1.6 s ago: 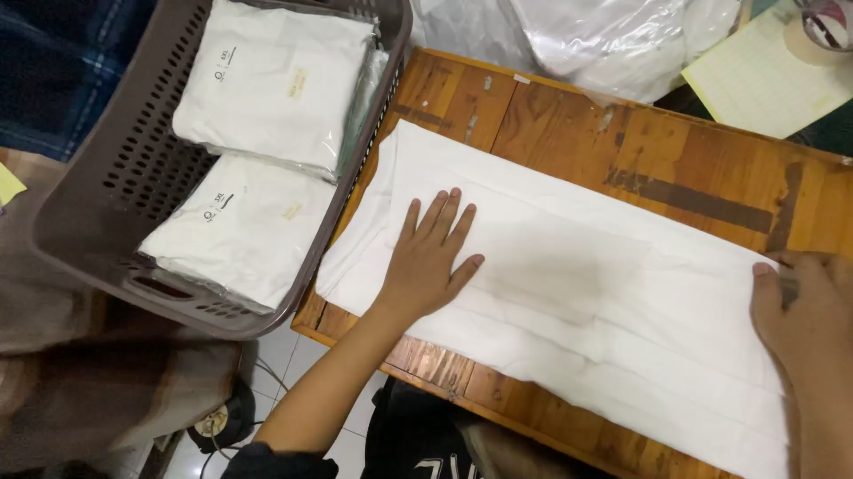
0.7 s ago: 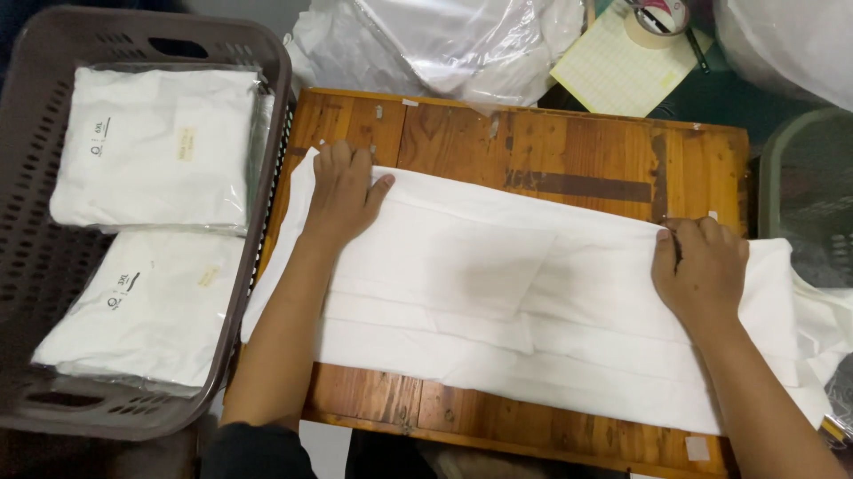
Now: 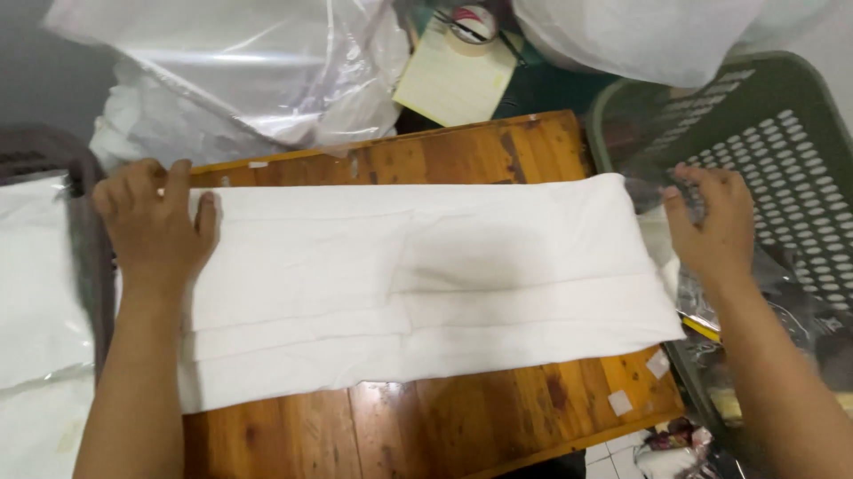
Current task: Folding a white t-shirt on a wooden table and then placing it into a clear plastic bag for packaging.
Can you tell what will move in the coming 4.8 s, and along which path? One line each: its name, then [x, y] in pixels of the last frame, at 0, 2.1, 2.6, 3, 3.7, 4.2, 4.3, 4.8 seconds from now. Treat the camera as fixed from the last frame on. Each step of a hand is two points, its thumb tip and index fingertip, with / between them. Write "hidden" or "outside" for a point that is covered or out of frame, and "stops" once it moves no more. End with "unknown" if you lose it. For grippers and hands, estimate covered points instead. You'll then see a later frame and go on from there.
white t-shirt: [420, 286] [425, 284] [347, 314] [302, 318] [285, 369] [296, 406] [294, 413] [293, 431]
left hand: [211, 193]/[188, 176] [198, 226]/[170, 250] outside outside outside/[257, 438] outside outside outside

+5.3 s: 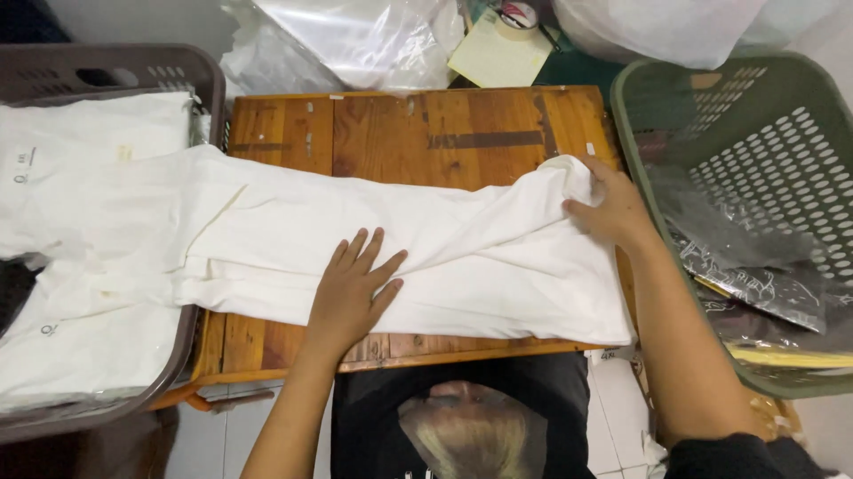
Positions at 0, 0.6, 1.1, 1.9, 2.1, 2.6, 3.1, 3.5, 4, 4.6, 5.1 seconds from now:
white t-shirt: [353, 239] [350, 251] [351, 251] [347, 253] [348, 254] [351, 253] [351, 254] [353, 253] [351, 254] [355, 253] [366, 251]
left hand: [399, 281]/[404, 251] [439, 298]/[449, 269] [500, 268]/[513, 245] [544, 270]/[560, 247] [546, 267]/[562, 243] [544, 268]/[559, 247] [546, 276]/[556, 261] [537, 268]/[554, 252] [562, 277]/[580, 250] [587, 276]/[601, 257] [612, 245]/[599, 234]
right hand: [565, 206]/[583, 158] [612, 251]/[613, 216] [642, 207]/[632, 177] [603, 274]/[660, 249] [636, 264]/[658, 248] [642, 254]/[667, 235] [601, 274]/[627, 242] [629, 255]/[614, 250] [624, 262]/[614, 255] [624, 199]/[612, 180] [628, 186]/[623, 175]

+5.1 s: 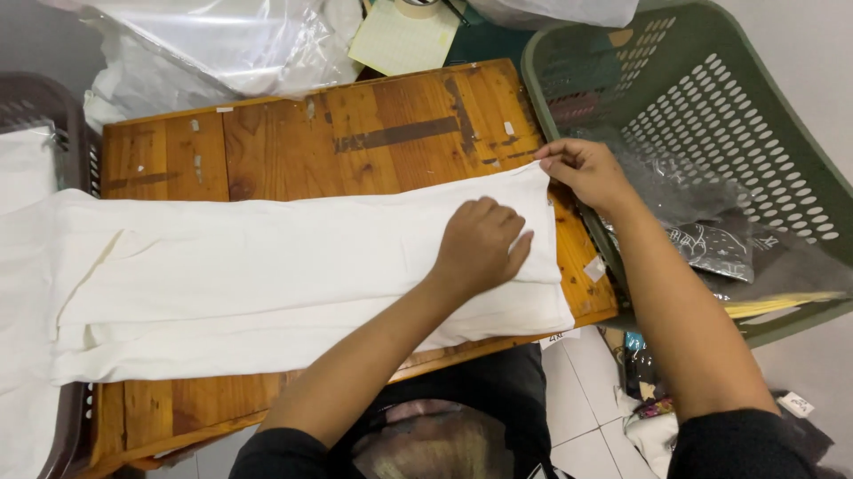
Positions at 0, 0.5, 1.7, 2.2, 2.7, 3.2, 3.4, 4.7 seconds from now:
white t-shirt: [273, 286] [282, 283] [324, 252] [306, 273] [291, 274] [283, 276] [282, 273] [286, 281]
left hand: [533, 238]/[520, 226] [538, 186]/[531, 177] [560, 281]/[571, 289] [561, 316]/[583, 322] [552, 337]/[573, 345] [551, 326]/[574, 335] [555, 316]/[568, 334] [278, 219]/[276, 209]
right hand: [546, 167]/[540, 157] [553, 172]/[547, 152] [559, 291]/[549, 284] [564, 300]/[536, 275] [523, 202]/[527, 204] [525, 167]/[535, 178] [507, 178]/[525, 175] [544, 241]/[575, 168]

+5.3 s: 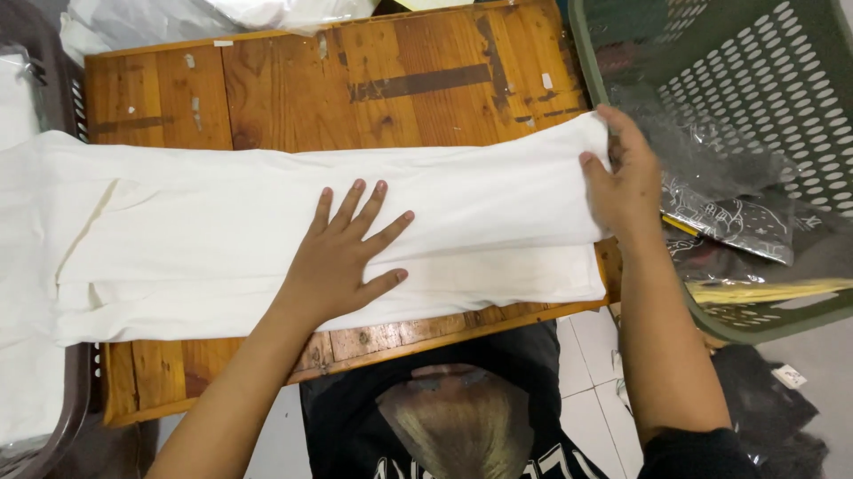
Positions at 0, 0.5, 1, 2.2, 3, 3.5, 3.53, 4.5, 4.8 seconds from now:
white t-shirt: [293, 242] [285, 244] [285, 246] [300, 250] [321, 254] [288, 253] [287, 253] [321, 274] [315, 272]
left hand: [410, 275]/[413, 216] [399, 253]/[405, 213] [375, 255]/[407, 221] [494, 321]/[489, 314] [476, 366]/[480, 315] [389, 296]/[360, 239] [390, 301]/[360, 241] [323, 225]/[295, 189] [278, 205]/[243, 174]
right hand: [583, 158]/[600, 109] [529, 250]/[524, 214] [595, 238]/[573, 201] [614, 290]/[617, 294] [520, 340]/[527, 297] [472, 282]/[485, 226] [475, 286]/[488, 228] [491, 205]/[502, 167] [528, 192]/[550, 158]

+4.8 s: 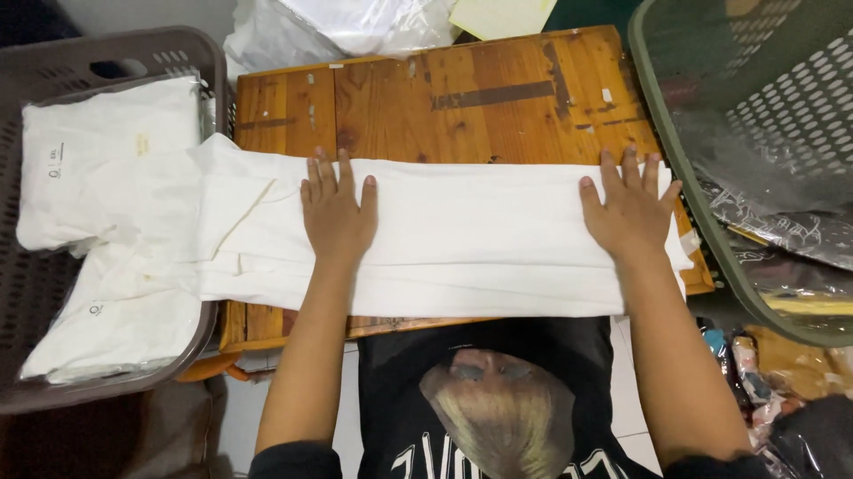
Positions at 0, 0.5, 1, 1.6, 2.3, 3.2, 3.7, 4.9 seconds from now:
white t-shirt: [393, 239] [383, 239] [380, 241] [383, 240] [322, 234] [368, 228] [462, 237] [417, 229]
left hand: [372, 179]/[346, 156] [485, 250]/[478, 194] [595, 334]/[610, 258] [634, 302]/[629, 222] [345, 249]/[336, 230] [412, 244]/[382, 219] [567, 258]/[541, 235] [459, 226]/[458, 169]
right hand: [583, 181]/[605, 155] [654, 276]/[693, 259] [667, 273]/[684, 276] [644, 230]/[652, 230] [452, 267]/[456, 226] [545, 204]/[570, 141] [703, 231]/[737, 195] [614, 244]/[628, 206]

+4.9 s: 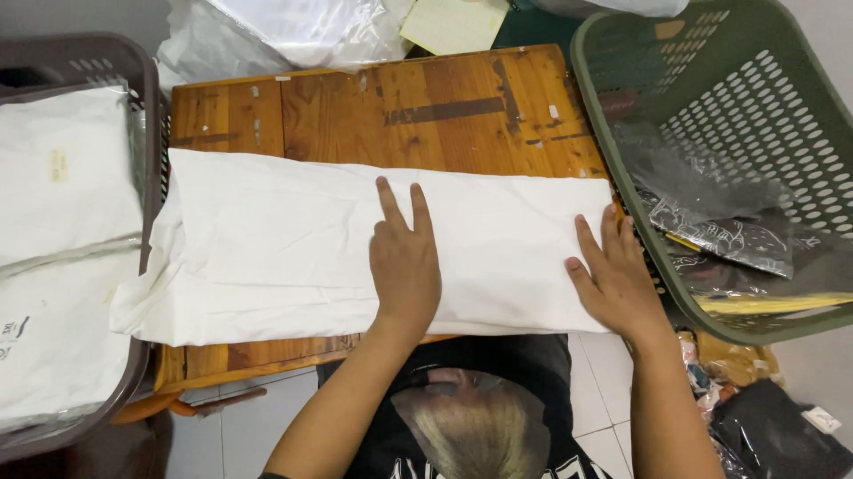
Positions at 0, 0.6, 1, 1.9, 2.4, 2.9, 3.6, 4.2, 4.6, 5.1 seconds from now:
white t-shirt: [373, 250] [377, 247] [385, 256] [383, 237] [379, 230] stops
left hand: [416, 246]/[413, 189] [471, 202]/[442, 172] [498, 243]/[492, 199] [448, 294]/[466, 255] [415, 277]/[431, 263] [415, 290]/[427, 273] [442, 267]/[446, 266] [459, 232]/[460, 227] [441, 268]/[448, 249] [425, 226]/[437, 233]
right hand: [569, 258]/[580, 220] [567, 200]/[575, 174] [543, 239]/[552, 200] [580, 245]/[583, 201] [587, 289]/[582, 247] [600, 273]/[594, 253] [599, 263]/[591, 249] [578, 248]/[587, 224] [602, 258]/[587, 232] [590, 250]/[584, 219]

